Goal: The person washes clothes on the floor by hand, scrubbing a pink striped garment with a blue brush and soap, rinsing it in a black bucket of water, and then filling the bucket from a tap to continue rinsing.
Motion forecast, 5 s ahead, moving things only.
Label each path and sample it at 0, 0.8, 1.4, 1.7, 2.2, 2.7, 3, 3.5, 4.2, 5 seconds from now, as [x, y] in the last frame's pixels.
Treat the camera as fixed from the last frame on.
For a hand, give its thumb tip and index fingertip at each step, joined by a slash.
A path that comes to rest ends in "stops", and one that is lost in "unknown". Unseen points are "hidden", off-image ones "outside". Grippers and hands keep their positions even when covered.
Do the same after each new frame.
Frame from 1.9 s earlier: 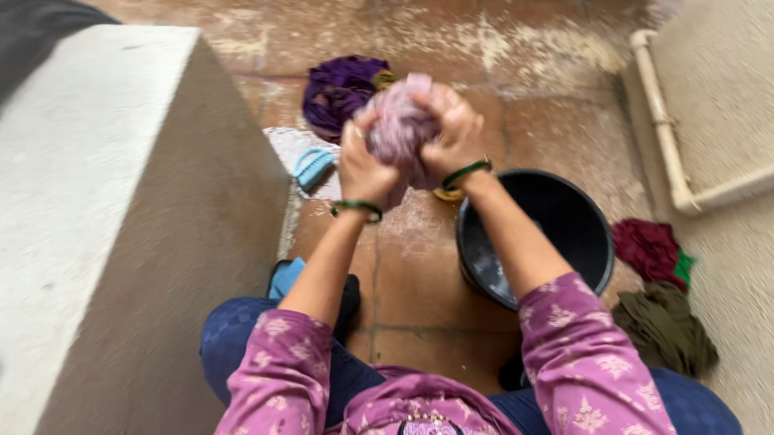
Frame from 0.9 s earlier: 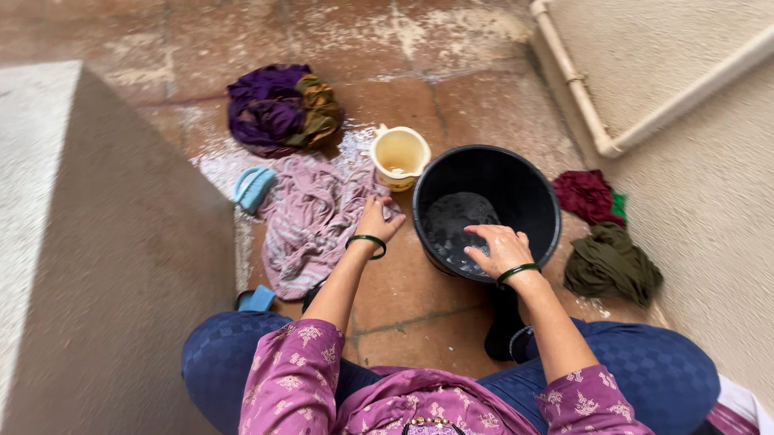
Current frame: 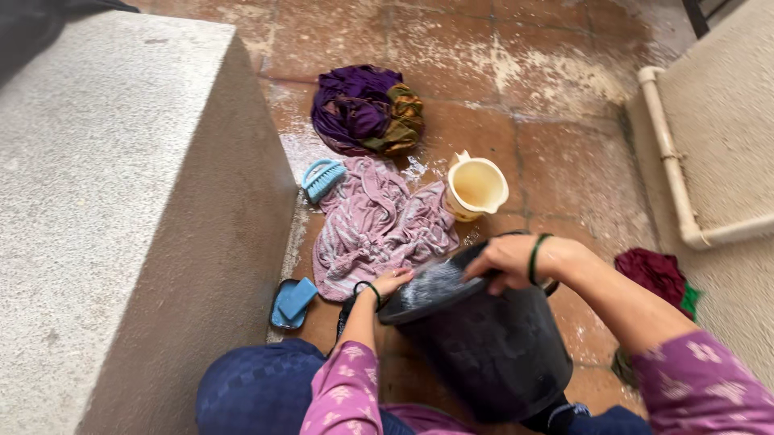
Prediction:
pink striped garment: [377, 226] [377, 226] [377, 226] [377, 226] [377, 226] [377, 226] [377, 226] [377, 226] [386, 231] [401, 258]
black bucket: [481, 332] [531, 272] [582, 231] [593, 222] [609, 214] [630, 210] [575, 232] [576, 252] stops
left hand: [417, 266]/[416, 268] [448, 264]/[446, 265] [500, 251]/[475, 239] [505, 255]/[482, 247] [506, 251]/[483, 249] [473, 245]/[467, 262] [400, 252]/[398, 262] [377, 265]/[343, 247] [328, 227]/[318, 229] [403, 243]/[393, 251]
right hand: [495, 293]/[465, 281] [498, 242]/[477, 237] outside outside unknown

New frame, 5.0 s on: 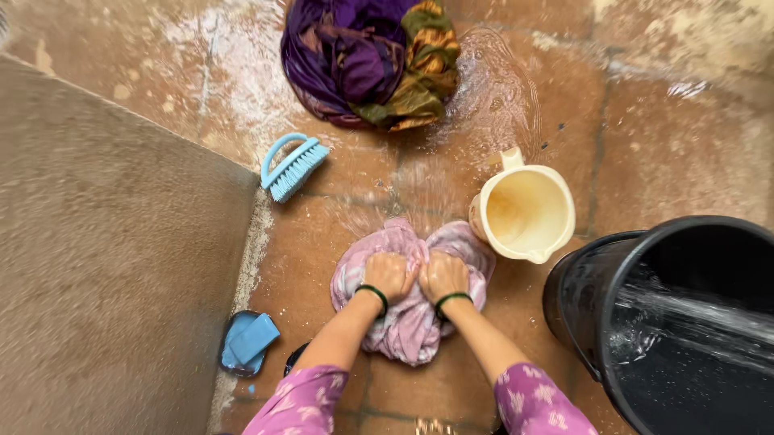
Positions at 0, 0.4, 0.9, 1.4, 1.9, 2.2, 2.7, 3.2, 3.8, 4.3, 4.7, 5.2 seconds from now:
pink striped garment: [411, 296] [406, 296] [432, 336] [436, 328] [435, 312] [435, 331] [430, 393] [435, 365] [413, 356] [413, 374] [410, 391] [405, 376]
left hand: [417, 269]/[403, 274] [363, 260]/[331, 237] [451, 400]/[451, 379] [449, 336]/[442, 331] [364, 280]/[365, 260] [435, 284]/[435, 273] [435, 427]/[441, 403] [458, 320]/[450, 315] [364, 303]/[361, 307] [417, 405]/[415, 372] [413, 365]/[410, 359] [411, 337]/[410, 337]
right hand: [422, 264]/[429, 266] [408, 276]/[427, 239] [445, 375]/[440, 346] [452, 326]/[455, 325] [501, 284]/[506, 269] [461, 280]/[458, 267] [441, 397]/[436, 372] [455, 303]/[458, 300] [410, 386]/[413, 372] [418, 402]/[425, 371] [424, 363]/[424, 355] [424, 335]/[425, 335]

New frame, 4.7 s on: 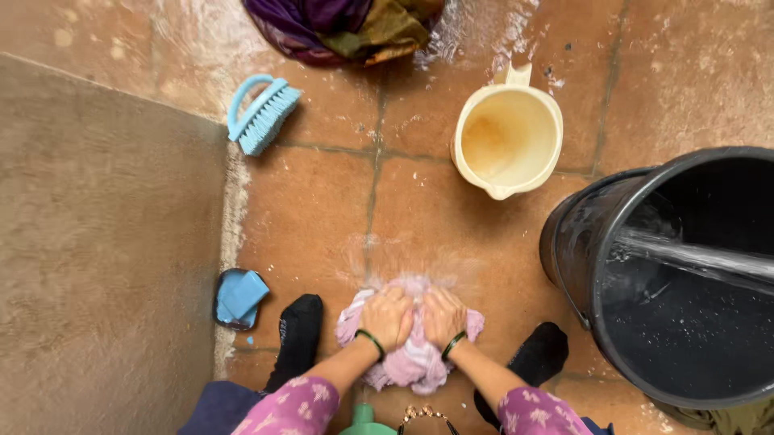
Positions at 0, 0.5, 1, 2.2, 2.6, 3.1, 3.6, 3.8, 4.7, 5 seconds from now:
pink striped garment: [411, 336] [405, 321] [418, 314] [720, 346] stops
left hand: [410, 313]/[407, 307] [406, 286]/[406, 286] [373, 329]/[381, 327] outside/[767, 405] [552, 396]/[547, 330] [564, 417]/[561, 340] outside/[639, 375] outside/[695, 393] outside outside
right hand: [421, 310]/[421, 302] [419, 284]/[420, 283] [467, 350]/[462, 342] outside outside [757, 206]/[742, 205] [726, 207]/[722, 189] [743, 204]/[739, 188] [629, 213]/[633, 196] [574, 254]/[588, 235]

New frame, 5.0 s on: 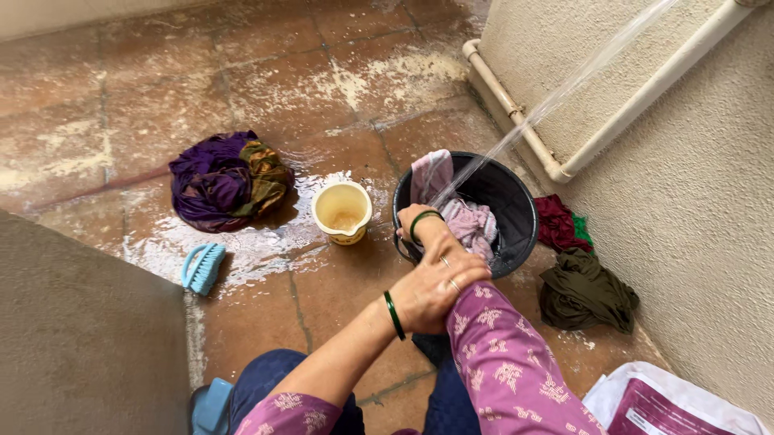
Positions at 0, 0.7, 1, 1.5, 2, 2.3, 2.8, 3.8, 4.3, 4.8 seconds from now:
pink striped garment: [464, 222] [464, 222] [464, 222] [464, 222] [464, 222] [464, 222] [437, 226] [450, 228] [456, 219] [471, 208]
black bucket: [466, 215] [466, 215] [466, 215] [466, 215] [466, 215] [466, 215] [446, 202] [466, 198] stops
left hand: [464, 324]/[488, 271] outside/[550, 414] [414, 285]/[429, 234] [370, 242]/[375, 223] [436, 267]/[427, 239] [433, 281]/[414, 259] [443, 291]/[419, 275] [426, 294]/[425, 261] [435, 222]/[440, 215] [451, 208]/[443, 183]
right hand: [400, 234]/[405, 224] [410, 242]/[413, 233] [398, 241]/[400, 224] outside/[286, 402] outside/[348, 398] [444, 297]/[439, 268] [442, 221]/[446, 202] [451, 254]/[453, 246] [478, 206]/[482, 192] [488, 196]/[485, 188]

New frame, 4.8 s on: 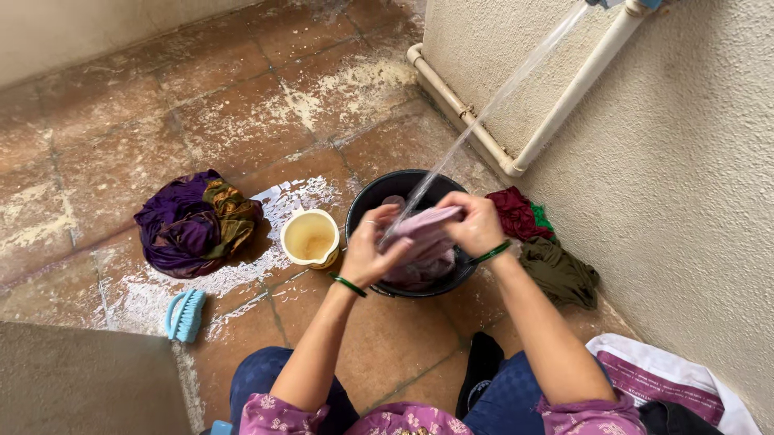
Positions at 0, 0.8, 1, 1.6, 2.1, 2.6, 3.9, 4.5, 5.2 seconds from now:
pink striped garment: [421, 239] [408, 241] [387, 242] [409, 245] [410, 256] [373, 254] [407, 185] [413, 249] [448, 127]
left hand: [404, 238]/[394, 214] [391, 216]/[395, 208] [325, 206]/[330, 201] [370, 231]/[382, 210] [406, 225]/[402, 229] [302, 193]/[317, 197] [417, 289]/[395, 240] [421, 253]/[431, 250] [365, 108]/[410, 90]
right hand: [440, 219]/[437, 212] [401, 249]/[397, 239] [441, 214]/[436, 209] [424, 231]/[419, 234] [405, 248]/[401, 233] [447, 236]/[442, 230] [432, 142]/[448, 141] [441, 285]/[432, 233] [514, 79]/[498, 79]

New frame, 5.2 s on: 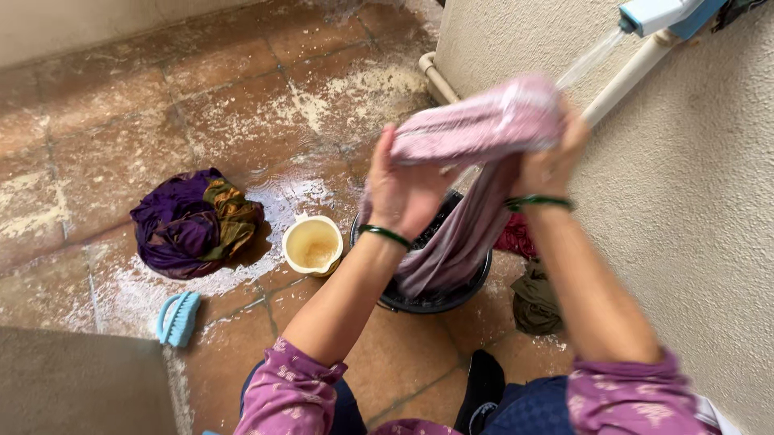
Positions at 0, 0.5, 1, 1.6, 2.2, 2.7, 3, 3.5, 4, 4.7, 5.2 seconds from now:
pink striped garment: [478, 151] [429, 224] [429, 270] [424, 253] [527, 143] [423, 265] [420, 257] [427, 254] [423, 253] [427, 259] [431, 235]
left hand: [391, 124]/[438, 107] [392, 214]/[413, 225] [357, 302]/[345, 262] [375, 290]/[350, 240] [382, 277]/[357, 230] [363, 317]/[348, 263] [363, 322]/[356, 270] [368, 328]/[363, 278] [374, 323]/[368, 277] [362, 338]/[358, 289] [376, 327]/[372, 281]
right hand: [552, 104]/[530, 100] [440, 202]/[443, 177] [417, 318]/[413, 302] [409, 289]/[402, 277] [585, 113]/[574, 54] [425, 292]/[414, 283] [424, 282]/[408, 264] [410, 294]/[393, 269] [433, 274]/[438, 250] [407, 289]/[404, 275] [485, 205]/[448, 181]

